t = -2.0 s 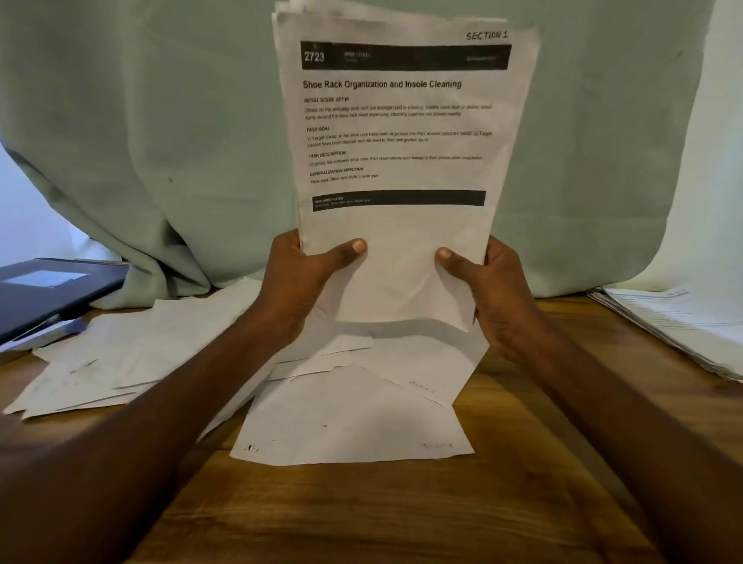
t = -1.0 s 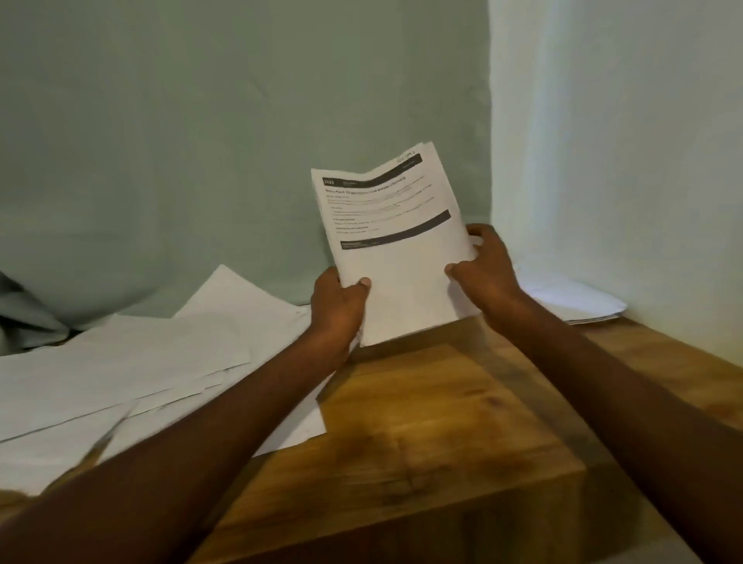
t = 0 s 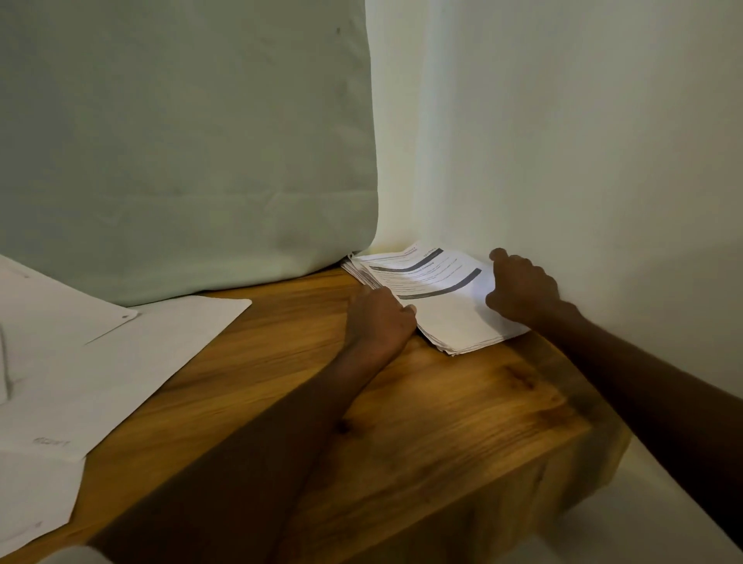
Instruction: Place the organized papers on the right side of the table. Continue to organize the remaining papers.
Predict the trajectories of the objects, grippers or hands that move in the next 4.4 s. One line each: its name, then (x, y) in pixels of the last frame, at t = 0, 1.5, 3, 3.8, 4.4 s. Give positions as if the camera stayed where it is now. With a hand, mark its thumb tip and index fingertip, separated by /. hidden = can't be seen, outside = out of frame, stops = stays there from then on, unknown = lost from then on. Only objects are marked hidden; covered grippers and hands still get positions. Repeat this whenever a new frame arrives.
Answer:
paper stack with black-banded Shoe Rack cover page: (445, 299) (220, 283) stops
left hand: (412, 303)/(398, 314) (299, 281)/(304, 261) outside outside outside
right hand: (495, 296)/(498, 263) (336, 263)/(342, 267) outside outside outside

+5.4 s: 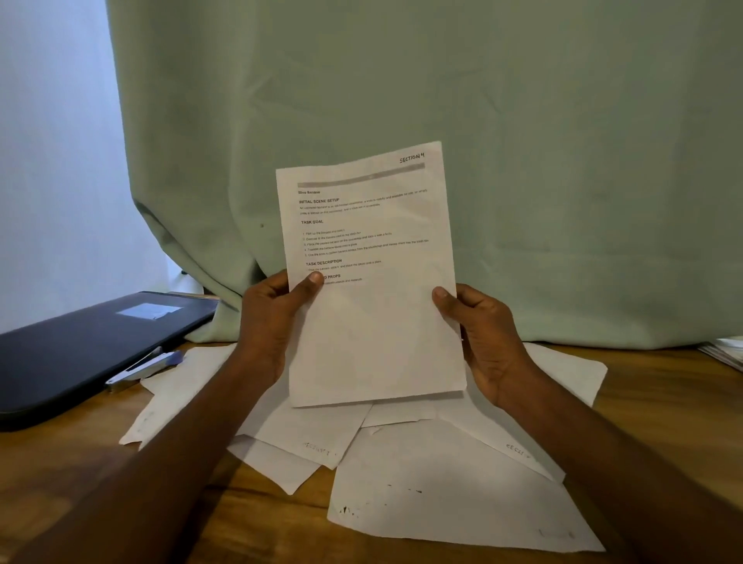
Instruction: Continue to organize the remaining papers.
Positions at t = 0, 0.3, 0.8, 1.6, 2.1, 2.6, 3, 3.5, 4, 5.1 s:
printed sheet with thin grey header: (369, 277) (434, 256) (443, 306) (586, 379) stops
printed Section 2 sheet with creased corner: (311, 428) (311, 428) (311, 428) (311, 428) (318, 360) (414, 300) (410, 290) (435, 291) (275, 286) (208, 273)
Clean Glasses instruction sheet: hidden hidden hidden hidden hidden hidden hidden hidden (335, 387) (291, 397)
left hand: (320, 278)/(315, 261) (309, 295)/(312, 307) (303, 343)/(283, 339) (288, 336)/(285, 338) (249, 266)/(263, 287) (354, 300)/(354, 296) (350, 297)/(354, 294) (335, 283)/(358, 305) (245, 293)/(235, 275) (224, 291)/(220, 276)
right hand: (436, 293)/(430, 290) (493, 282)/(489, 296) (469, 325)/(445, 313) (331, 442)/(328, 383) (375, 342)/(384, 344) (498, 253)/(436, 257) (458, 301)/(446, 287) (475, 295)/(464, 283) (441, 327)/(424, 322) (348, 383)/(359, 376)

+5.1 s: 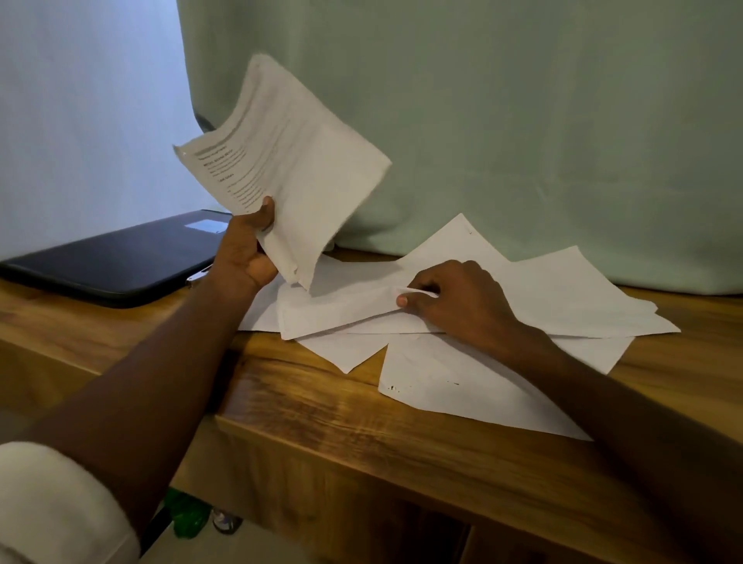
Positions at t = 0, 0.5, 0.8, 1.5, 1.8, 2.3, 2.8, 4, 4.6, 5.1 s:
printed Section 2 sheet with creased corner: (284, 169) (194, 153) (324, 167) (312, 165) (304, 183) (255, 177) (211, 138) (366, 186) (396, 232) (310, 180)
Clean Glasses instruction sheet: (348, 297) (426, 167) (454, 177) (518, 122) (511, 243) (532, 273) stops
printed sheet with thin grey header: hidden (334, 304) (334, 304) (334, 304) (334, 304) (334, 304) (337, 268) (453, 205) (475, 275) hidden
left hand: (284, 202)/(279, 190) (253, 189)/(237, 158) (321, 209)/(323, 185) (308, 208)/(302, 188) (292, 213)/(289, 193) (267, 213)/(262, 201) (256, 187)/(253, 164) (345, 220)/(337, 195) (357, 238)/(361, 221) (298, 219)/(292, 207)
right hand: (396, 293)/(406, 290) (479, 212)/(465, 213) (493, 203)/(469, 199) (570, 156)/(560, 169) (508, 271)/(521, 280) (368, 313)/(375, 287) (393, 269)/(401, 267) (479, 208)/(446, 221) (464, 225)/(449, 213) (447, 284)/(457, 258)

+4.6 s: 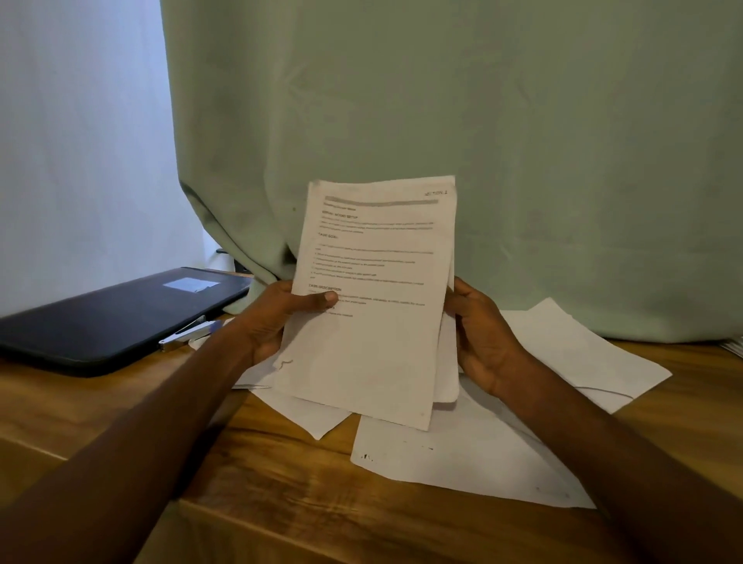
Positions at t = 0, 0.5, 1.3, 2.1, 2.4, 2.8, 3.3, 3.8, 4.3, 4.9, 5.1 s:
printed Section 2 sheet with creased corner: (369, 297) (289, 246) (315, 248) (328, 257) (330, 244) (345, 251) (363, 285) (289, 276) (210, 232) (264, 215) (268, 219)
Clean Glasses instruction sheet: (480, 357) (480, 357) (474, 287) (496, 272) (512, 233) (497, 252) (450, 258) (342, 255) (228, 159) (295, 113) (303, 112)
printed sheet with thin grey header: hidden (344, 364) (344, 364) (344, 364) (344, 364) (344, 364) (344, 364) (344, 364) (302, 365) (415, 231) (410, 229)
left hand: (333, 301)/(338, 283) (277, 281)/(271, 269) (299, 282)/(299, 262) (308, 284)/(307, 263) (315, 279)/(311, 258) (321, 274)/(324, 257) (341, 291)/(340, 278) (259, 296)/(248, 287) (231, 269)/(231, 267) (274, 258)/(269, 244) (279, 264)/(277, 247)
right hand: (434, 287)/(420, 276) (422, 343)/(431, 316) (483, 266)/(474, 258) (536, 234)/(515, 229) (547, 199)/(529, 195) (518, 213)/(491, 211) (476, 240)/(448, 244) (396, 346)/(401, 333) (380, 355)/(383, 354) (474, 267)/(460, 266) (475, 267)/(460, 264)

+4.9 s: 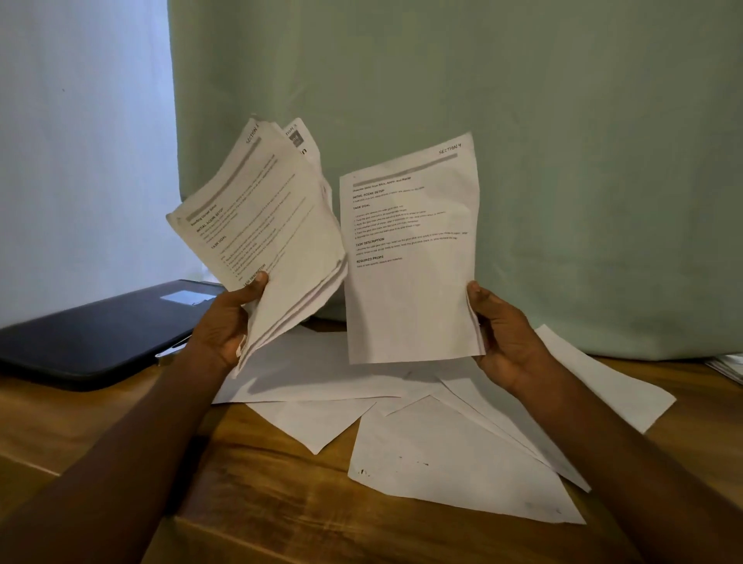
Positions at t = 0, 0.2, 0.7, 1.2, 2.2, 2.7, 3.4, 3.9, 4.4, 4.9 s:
printed Section 2 sheet with creased corner: (265, 233) (269, 236) (347, 311) (273, 291) (225, 238) (263, 242) (256, 238) (245, 253) (228, 242) (208, 221)
Clean Glasses instruction sheet: (300, 142) (308, 141) (416, 235) (327, 255) hidden hidden hidden hidden hidden hidden
printed sheet with thin grey header: (412, 256) (407, 255) (426, 359) hidden hidden hidden hidden hidden hidden hidden
printed sheet with thin grey header: (313, 370) (313, 370) (313, 370) (313, 370) (384, 255) (396, 268) (424, 302) (405, 336) (480, 401) (480, 401)
Washing Vegetables instruction sheet: (311, 421) (311, 421) (311, 421) (311, 421) (311, 421) (311, 421) (311, 421) (311, 421) (284, 371) (360, 257)
left hand: (274, 275)/(268, 260) (279, 280)/(277, 263) (317, 316)/(319, 303) (246, 304)/(236, 296) (244, 274)/(240, 265) (262, 279)/(265, 266) (257, 277)/(260, 262) (241, 284)/(239, 272) (237, 283)/(237, 275) (237, 288)/(277, 278)
right hand: (467, 286)/(454, 284) (468, 285)/(454, 283) (418, 316)/(405, 319) (389, 363)/(395, 345) (473, 289)/(472, 293) (471, 293)/(466, 293) (481, 283)/(478, 283) (459, 372)/(446, 341) (283, 409)/(304, 373) (414, 293)/(394, 287)

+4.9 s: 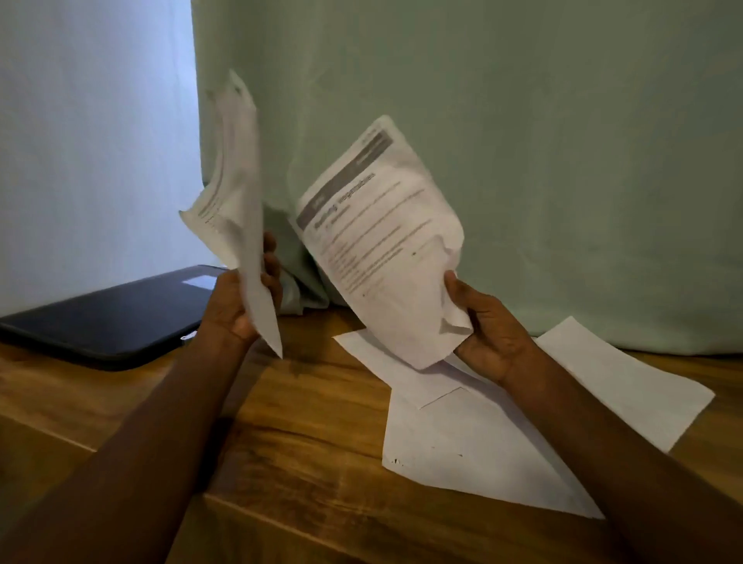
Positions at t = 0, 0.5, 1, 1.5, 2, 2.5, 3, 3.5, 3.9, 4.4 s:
printed sheet with thin grey header: (627, 381) (627, 381) (627, 381) (627, 381) (627, 381) (627, 381) (623, 408) (606, 364) (697, 269) (580, 443)
printed Section 2 sheet with creased corner: (232, 203) (281, 217) (228, 208) (250, 220) (377, 214) (407, 279) (430, 304) (423, 267) (438, 261) (474, 269)
printed sheet with thin grey header: (520, 390) (520, 390) (520, 390) (520, 390) (520, 390) (494, 407) (474, 408) (474, 408) (474, 408) hidden
Washing Vegetables instruction sheet: (385, 242) (401, 239) (382, 245) (271, 334) stops
left hand: (260, 272)/(300, 263) (290, 263)/(294, 243) (254, 250)/(251, 242) (258, 253)/(256, 241) (377, 244)/(381, 239) (385, 295)/(382, 276) (408, 314)/(400, 302) (410, 291)/(407, 273) (435, 284)/(431, 258) (453, 300)/(466, 274)
right hand: (443, 279)/(421, 273) (451, 270)/(427, 258) (443, 266)/(439, 267) (345, 377)/(348, 369) (478, 341)/(481, 330) (459, 382)/(452, 366) (601, 443)/(554, 374) (610, 367)/(611, 348) (741, 256)/(702, 246) (612, 317)/(597, 324)

